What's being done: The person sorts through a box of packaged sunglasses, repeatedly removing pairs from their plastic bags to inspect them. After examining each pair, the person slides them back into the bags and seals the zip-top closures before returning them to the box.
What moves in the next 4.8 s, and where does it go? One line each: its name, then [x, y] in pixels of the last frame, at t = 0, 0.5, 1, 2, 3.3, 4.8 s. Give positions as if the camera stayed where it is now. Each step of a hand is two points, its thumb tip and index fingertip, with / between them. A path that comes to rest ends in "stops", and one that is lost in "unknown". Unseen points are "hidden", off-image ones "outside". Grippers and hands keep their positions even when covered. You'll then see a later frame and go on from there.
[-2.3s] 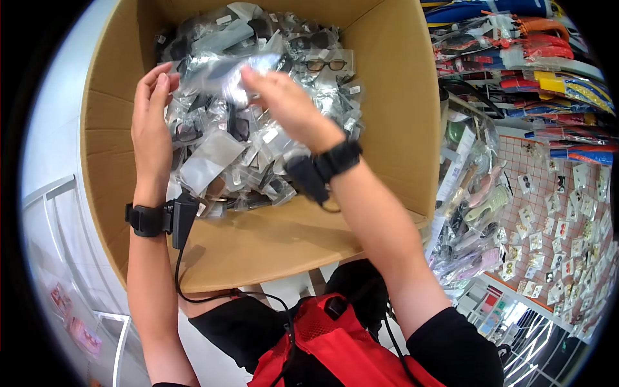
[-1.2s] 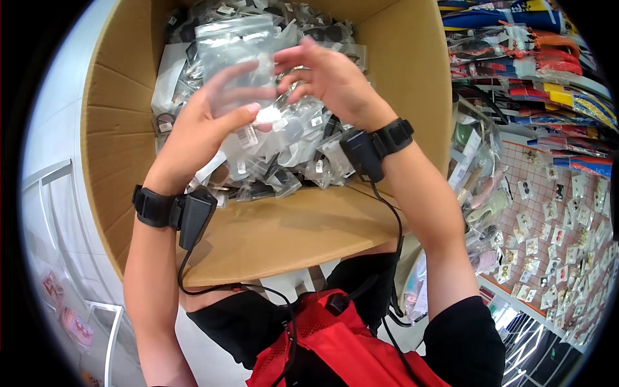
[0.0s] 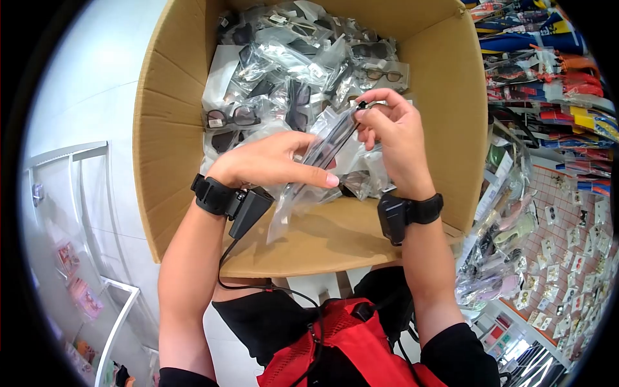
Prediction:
clear zip-top plastic bag: [305, 179] [307, 172] [304, 160] [307, 131] [305, 111] [309, 131]
black sunglasses with amber lenses: [331, 141] [339, 139] [369, 119] [373, 93] [379, 98] [356, 116]
left hand: [332, 181]/[329, 164] [316, 182]/[318, 172] [285, 174]/[306, 163] [286, 149]/[304, 133] [302, 123]/[296, 106] [317, 148]/[315, 130]
right hand: [359, 110]/[359, 100] [373, 111]/[372, 103] [408, 97]/[410, 91] [416, 92]/[419, 87] [422, 94]/[422, 93] [402, 97]/[405, 92]

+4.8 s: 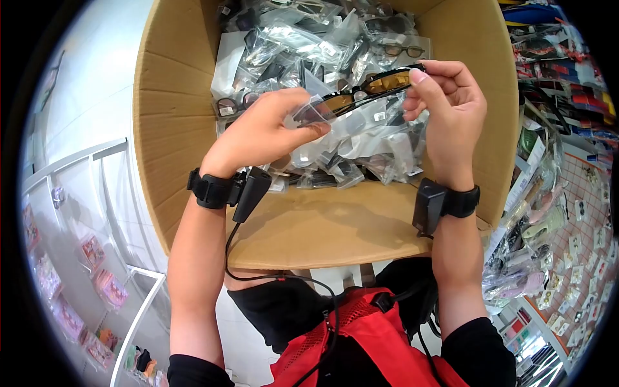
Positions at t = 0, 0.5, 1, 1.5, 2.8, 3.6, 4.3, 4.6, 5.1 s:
clear zip-top plastic bag: [311, 114] [322, 119] [321, 131] [319, 129] [349, 119] [337, 123] [335, 135] [329, 131] [344, 111]
black sunglasses with amber lenses: [362, 94] [345, 94] [344, 114] [344, 111] [349, 128] [337, 131] [333, 146] [325, 142] [343, 119]
left hand: [321, 133]/[320, 112] [345, 131]/[336, 114] [348, 127]/[343, 117] [330, 87]/[330, 91] [329, 86]/[331, 77] [321, 73]/[321, 70] [341, 98]/[335, 92] [335, 95]/[329, 91] [323, 79]/[323, 77]
right hand: [415, 68]/[419, 63] [380, 93]/[390, 43] [379, 85]/[376, 71] [389, 76]/[385, 65] [382, 91]/[383, 85] [371, 88]/[371, 89] [358, 105]/[361, 104] [359, 102]/[362, 99] [376, 85]/[378, 87]

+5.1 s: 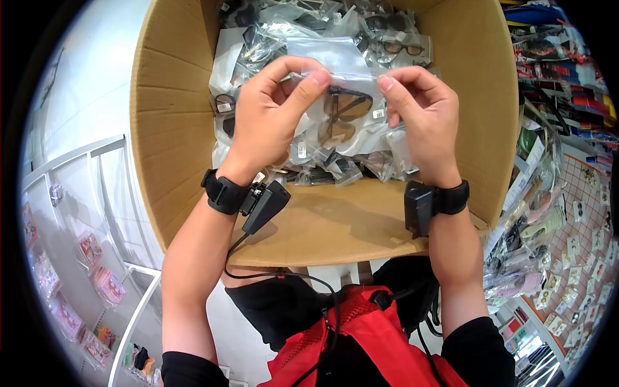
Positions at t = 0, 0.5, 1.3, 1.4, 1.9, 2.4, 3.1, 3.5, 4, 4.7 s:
clear zip-top plastic bag: [343, 108] [344, 112] [333, 106] [326, 111] [329, 111] [343, 105] [343, 142] [345, 141] [341, 155] [333, 156]
black sunglasses with amber lenses: [342, 116] [343, 116] [329, 115] [319, 118] [325, 125] [343, 111] [346, 160] [345, 157] [343, 170] [333, 171]
left hand: [322, 75]/[322, 74] [340, 96]/[337, 89] [327, 85]/[322, 82] [311, 69]/[309, 66] [302, 58]/[304, 56] [324, 82]/[322, 58] [343, 104]/[339, 101] [345, 103]/[343, 96] [343, 98]/[342, 96] [333, 85]/[331, 89]
right hand: [376, 82]/[378, 84] [358, 110]/[365, 102] [366, 105]/[368, 100] [370, 103]/[372, 98] [370, 107]/[371, 99] [379, 93]/[381, 89] [372, 102]/[370, 100] [369, 96]/[365, 97] [364, 97]/[361, 99] [375, 87]/[374, 95]

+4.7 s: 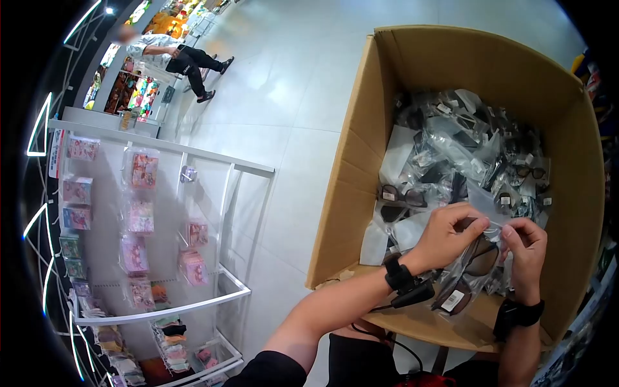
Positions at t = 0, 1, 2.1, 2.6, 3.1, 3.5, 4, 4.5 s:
clear zip-top plastic bag: [471, 266] [474, 257] [466, 238] [469, 248] [471, 252] [453, 248] [451, 220] [449, 226]
black sunglasses with amber lenses: [468, 276] [470, 264] [463, 244] [465, 256] [469, 260] [452, 251] [450, 222] [447, 229]
left hand: [485, 222]/[482, 221] [485, 223]/[484, 220] [475, 216]/[472, 213] [473, 216]/[473, 209] [479, 222]/[479, 218] [472, 216]/[465, 214] [452, 201]/[445, 197] [449, 195]/[443, 195]
right hand: [506, 225]/[505, 230] [497, 230]/[498, 232] [495, 230]/[494, 228] [499, 229]/[499, 226] [497, 230]/[497, 230] [484, 281]/[487, 279] [477, 273]/[482, 272] [483, 277]/[481, 273]

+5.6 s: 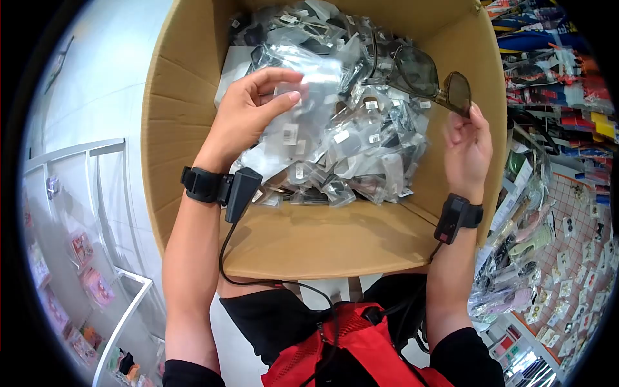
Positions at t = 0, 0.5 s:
olive-framed sunglasses with dark lenses: [430, 82] [407, 88]
clear zip-top plastic bag: [305, 102] [312, 127]
left hand: [298, 95]/[300, 74] [322, 109]/[328, 112]
right hand: [477, 109]/[464, 101] [457, 107]/[445, 106]

